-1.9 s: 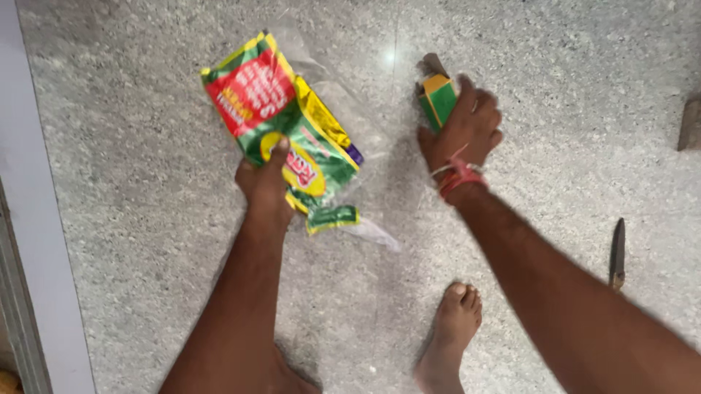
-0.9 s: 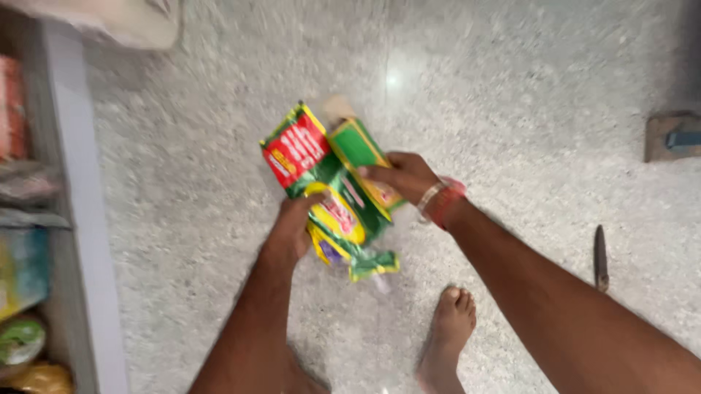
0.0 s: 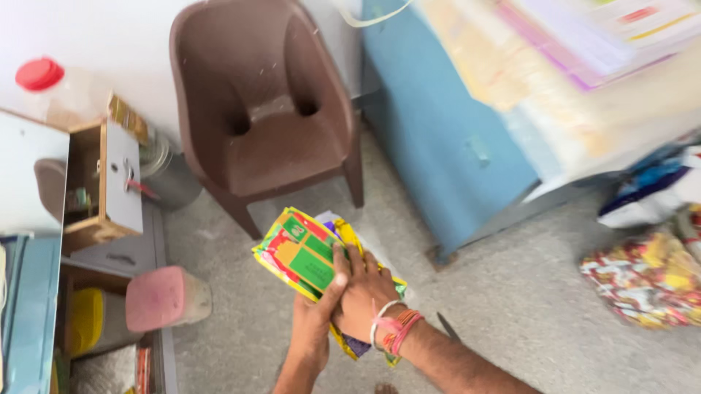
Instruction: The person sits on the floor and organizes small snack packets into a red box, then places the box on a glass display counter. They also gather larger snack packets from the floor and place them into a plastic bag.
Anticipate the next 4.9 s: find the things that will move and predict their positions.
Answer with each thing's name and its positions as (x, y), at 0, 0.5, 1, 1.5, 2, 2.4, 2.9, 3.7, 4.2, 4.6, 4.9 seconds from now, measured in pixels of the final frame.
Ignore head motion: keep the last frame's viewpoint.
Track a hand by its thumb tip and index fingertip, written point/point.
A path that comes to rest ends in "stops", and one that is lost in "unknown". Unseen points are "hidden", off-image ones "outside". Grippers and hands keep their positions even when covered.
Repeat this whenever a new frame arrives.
bunch of empty snack wrappers: (323, 274) (531, 292) outside outside outside outside outside outside outside outside outside
green and orange carton: (318, 263) (493, 257) outside outside outside outside outside outside outside outside outside
left hand: (339, 281)/(331, 259) (570, 273)/(551, 240) outside outside outside outside outside outside outside outside outside
right hand: (334, 305)/(340, 245) (656, 277)/(550, 242) outside outside outside outside outside outside outside outside outside

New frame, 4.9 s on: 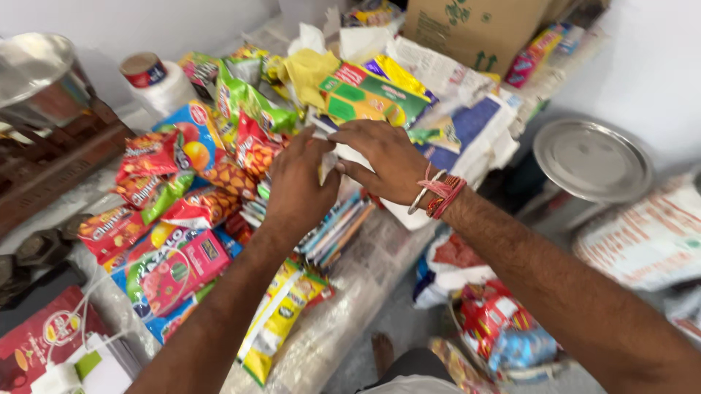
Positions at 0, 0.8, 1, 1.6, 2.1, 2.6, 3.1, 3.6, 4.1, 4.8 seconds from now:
blue Good Day biscuit multipack: (521, 349) (521, 349) (521, 349) (544, 383) (549, 390) (573, 364) (533, 381) outside hidden hidden
left hand: (337, 171)/(332, 142) (573, 355)/(576, 325) (595, 393)/(595, 362) (508, 392)/(506, 369) (522, 382)/(520, 378) (607, 361)/(600, 360) outside outside unknown
right hand: (341, 168)/(335, 137) (591, 349)/(579, 317) (605, 385)/(600, 358) outside/(532, 374) outside/(544, 369) (655, 387)/(615, 361) outside/(642, 363) unknown

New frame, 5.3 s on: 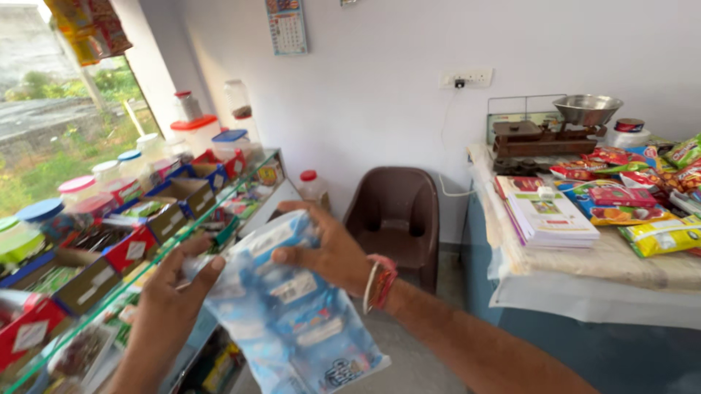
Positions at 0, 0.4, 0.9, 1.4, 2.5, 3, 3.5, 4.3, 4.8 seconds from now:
blue Good Day biscuit multipack: (290, 306) (259, 248) (199, 216) (185, 215) (194, 228) (200, 228) (214, 232) (195, 216) (132, 182)
left hand: (217, 264)/(206, 245) (212, 235)/(208, 237) (173, 202)/(169, 203) (163, 197)/(156, 198) (188, 201)/(191, 206) (197, 202)/(191, 193) (207, 209)/(203, 206) (181, 199)/(178, 197) (126, 157)/(126, 155)
right hand: (278, 255)/(281, 208) (244, 203)/(247, 178) (197, 180)/(210, 162) (183, 182)/(201, 159) (194, 194)/(197, 191) (201, 193)/(204, 190) (211, 200)/(214, 198) (185, 203)/(195, 194) (135, 168)/(129, 152)

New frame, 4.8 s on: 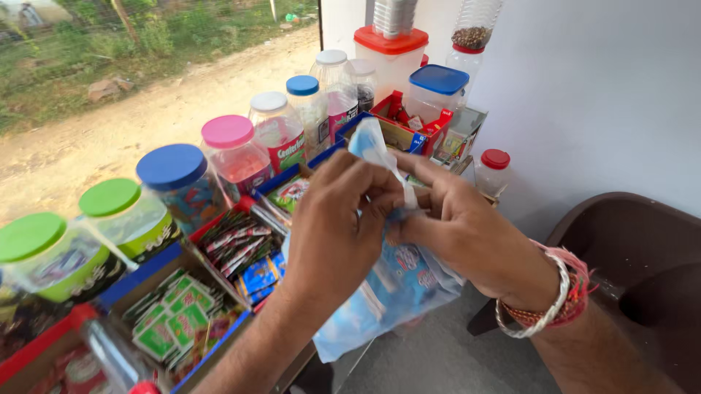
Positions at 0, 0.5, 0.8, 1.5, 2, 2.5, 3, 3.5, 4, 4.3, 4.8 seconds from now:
blue Good Day biscuit multipack: (378, 263) (395, 52) (375, 76) (292, 159) (292, 171) (296, 174) (300, 177) (298, 181) (289, 182) (283, 179) (288, 175)
left hand: (387, 196)/(389, 191) (391, 9)/(387, 9) (365, 25)/(366, 24) (308, 142)/(308, 138) (319, 156)/(314, 150) (318, 161)/(314, 156) (319, 164)/(316, 161) stops
right hand: (394, 227)/(376, 157) (402, 20)/outside (372, 39)/(358, 19) (311, 149)/(299, 133) (327, 159)/(316, 157) (333, 169)/(324, 158) (393, 185)/(386, 177) (381, 178)/(376, 171) (385, 177)/(386, 164) (389, 179)/(386, 162) (375, 139)/(373, 132)

